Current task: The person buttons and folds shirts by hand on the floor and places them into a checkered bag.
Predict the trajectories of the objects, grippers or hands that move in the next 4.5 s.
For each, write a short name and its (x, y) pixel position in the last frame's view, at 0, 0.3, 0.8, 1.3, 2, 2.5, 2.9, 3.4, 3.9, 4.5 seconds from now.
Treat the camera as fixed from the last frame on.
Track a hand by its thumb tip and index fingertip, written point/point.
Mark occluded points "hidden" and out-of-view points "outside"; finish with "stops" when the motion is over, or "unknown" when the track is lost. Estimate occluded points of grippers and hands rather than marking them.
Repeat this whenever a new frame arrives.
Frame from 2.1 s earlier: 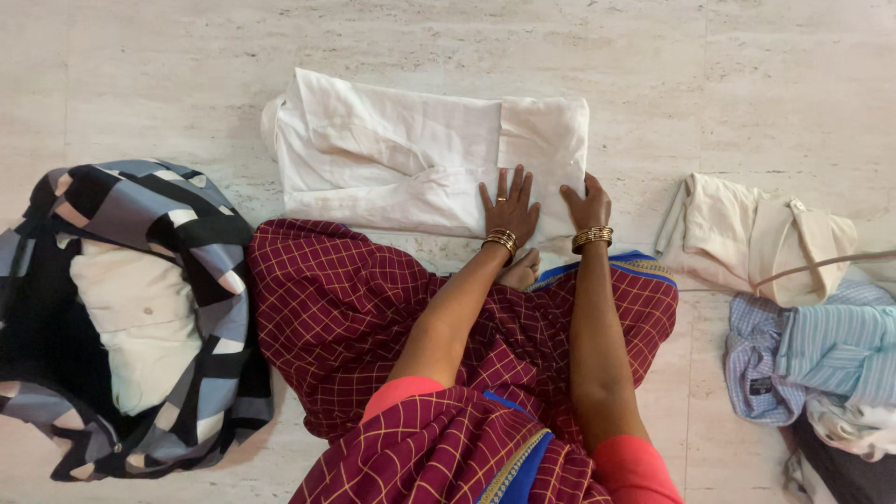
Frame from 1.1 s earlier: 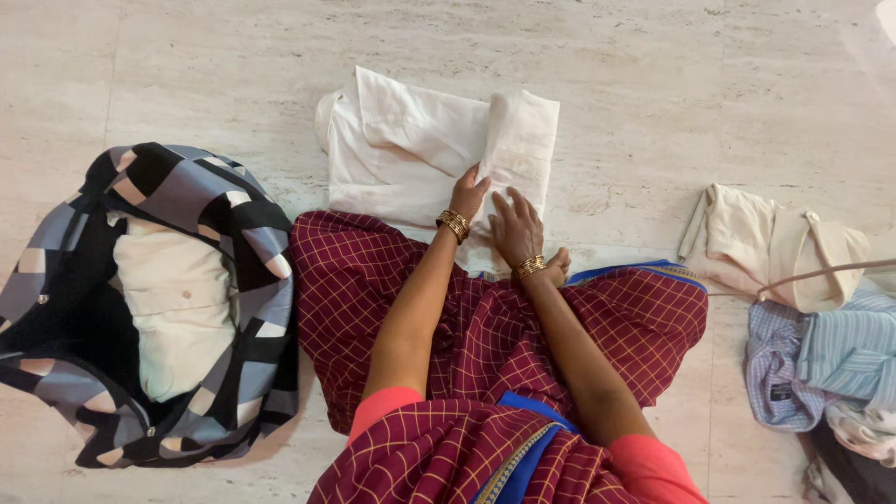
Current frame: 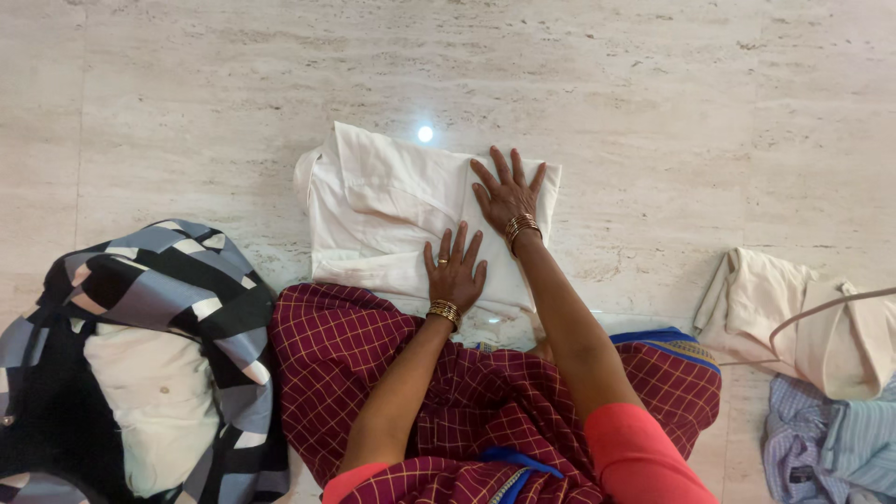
white shirt: (434, 221) (436, 228) (438, 238) (435, 256) (436, 243) (444, 264) (450, 252) (455, 248) (464, 247) (459, 265)
left hand: (483, 263)/(478, 233) (484, 266)/(478, 237) (488, 284)/(480, 251) (478, 281)/(477, 254) (420, 274)/(415, 251) (469, 303)/(454, 271) (490, 299)/(477, 266) (488, 298)/(474, 268) (490, 300)/(482, 265) (416, 276)/(439, 256)
right hand: (474, 188)/(474, 166) (490, 233)/(503, 205) (524, 270)/(553, 255) (483, 282)/(515, 250) (480, 264)/(517, 248) (491, 272)/(507, 246) (443, 243)/(447, 211) (443, 227)/(448, 198) (500, 278)/(519, 261) (422, 318)/(453, 274)

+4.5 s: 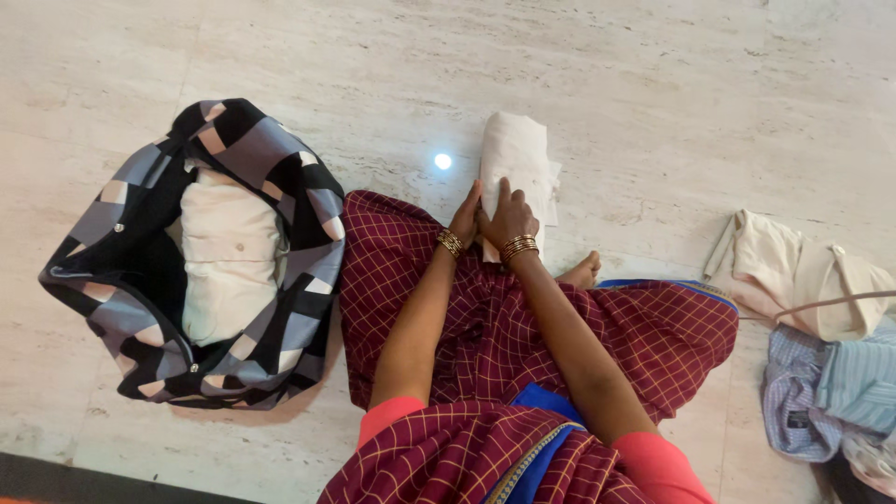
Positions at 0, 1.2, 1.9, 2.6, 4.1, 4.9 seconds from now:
white shirt: (515, 175) (546, 131) (533, 123) (528, 158) (520, 215) (128, 211)
left hand: (478, 182)/(490, 184) (526, 195)/(510, 165) (522, 183)/(507, 152) (525, 175)/(523, 148) (491, 198)/(477, 178) (197, 240)/(142, 207)
right hand: (482, 214)/(513, 176) (504, 156)/(502, 140) (518, 156)/(535, 137) (527, 183)/(539, 163) (531, 212)/(544, 140) (255, 201)/(256, 191)

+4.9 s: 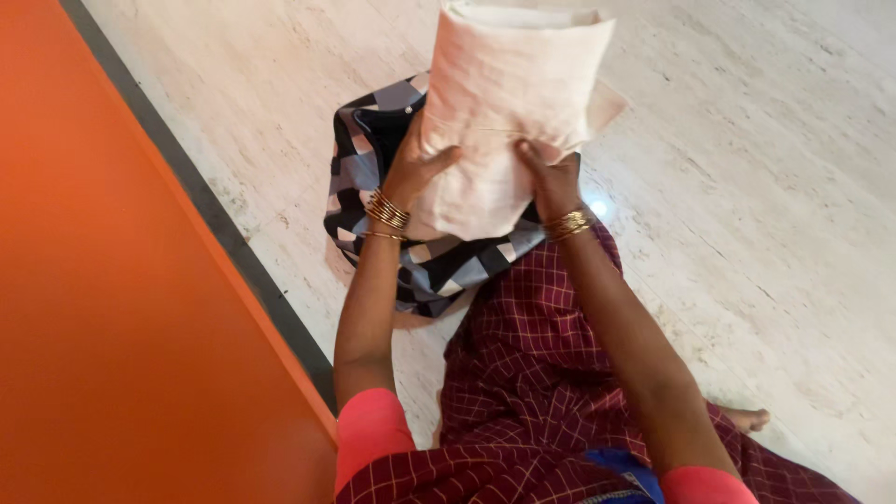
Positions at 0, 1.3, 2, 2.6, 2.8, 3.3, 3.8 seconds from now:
white shirt: (504, 112) (454, 156) (463, 173) hidden hidden hidden (539, 221)
left hand: (462, 152)/(441, 101) (485, 235)/(486, 202) (464, 244)/(475, 215) (708, 334)/(718, 317) (808, 450)/(828, 445) (827, 493)/(869, 475) outside
right hand: (520, 150)/(521, 141) (465, 192)/(465, 164) (488, 201)/(495, 161) (703, 320)/(721, 298) (822, 436)/(856, 438) outside outside

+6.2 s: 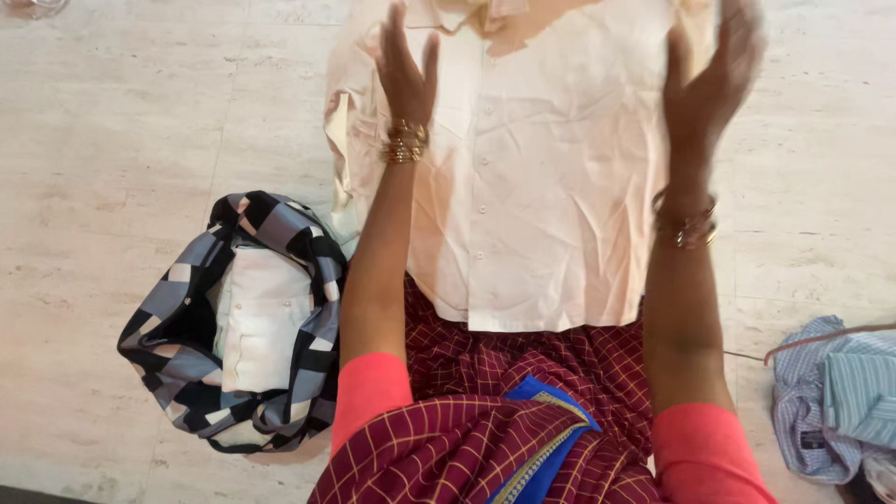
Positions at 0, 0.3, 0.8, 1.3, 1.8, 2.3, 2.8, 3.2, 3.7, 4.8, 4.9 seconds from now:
cream long-sleeved shirt: (525, 154) (455, 157) (459, 164) (463, 165) (464, 182) (470, 179) (466, 180) (463, 172) (466, 172) (466, 177) (467, 179)
left hand: (437, 67)/(402, 36) (456, 251)/(451, 228) (494, 296)/(487, 280) (489, 298)/(487, 298) (476, 264)/(468, 266) (476, 258)/(468, 258) (475, 252)/(473, 253) (477, 256)/(477, 258) (482, 258)/(477, 260) (470, 261)/(466, 257) (473, 260)/(467, 252)

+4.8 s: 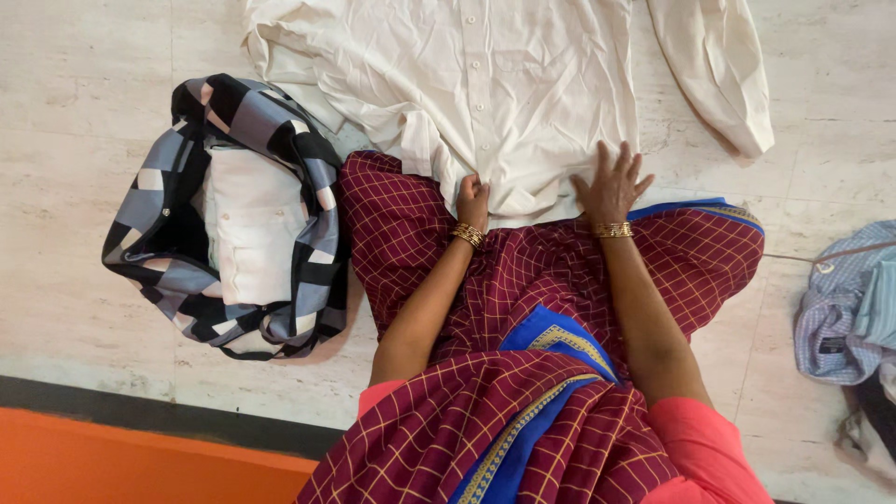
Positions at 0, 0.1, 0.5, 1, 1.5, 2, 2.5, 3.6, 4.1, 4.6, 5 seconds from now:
cream long-sleeved shirt: (487, 84) (488, 85) (492, 84) (493, 84) (494, 80) (493, 72) stops
left hand: (488, 183)/(483, 178) (491, 182)/(484, 172) (506, 176)/(504, 184) (502, 164)/(494, 166) (499, 166)/(495, 167) (504, 170)/(495, 174) (504, 169)/(495, 169) (500, 171)/(495, 173) (499, 167)/(497, 171) (492, 169)/(488, 171) (497, 164)/(491, 165)
right hand: (566, 183)/(584, 147) (588, 172)/(611, 138) (613, 180)/(613, 170) (528, 221)/(517, 216) (511, 169)/(511, 164) (505, 165)/(512, 165) (507, 165)/(511, 166) (500, 167)/(505, 167) (501, 170)/(505, 171) (505, 178)/(499, 171) (507, 176)/(501, 163)

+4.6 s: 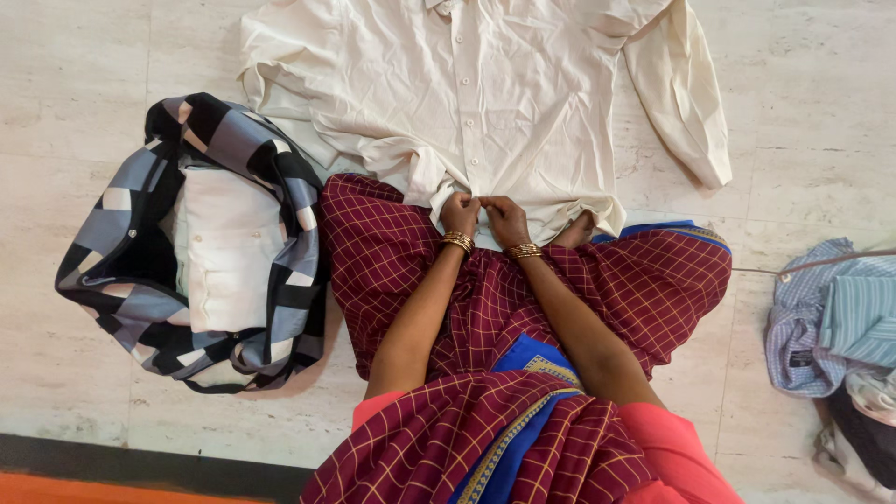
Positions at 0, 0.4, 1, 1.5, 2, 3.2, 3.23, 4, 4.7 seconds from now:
cream long-sleeved shirt: (476, 102) (475, 107) (477, 111) (492, 110) (486, 114) (474, 116) stops
left hand: (476, 198)/(472, 201) (481, 194)/(475, 195) (483, 199)/(480, 200) (493, 210)/(488, 209) (488, 214)/(482, 212) (479, 201)/(477, 205) (479, 201)/(477, 205) (475, 200)/(469, 199) (476, 204)/(479, 209)
right hand: (490, 207)/(484, 200) (492, 205)/(486, 193) (491, 202)/(490, 197) (497, 213)/(501, 212) (490, 217)/(500, 213) (484, 203)/(488, 198) stops

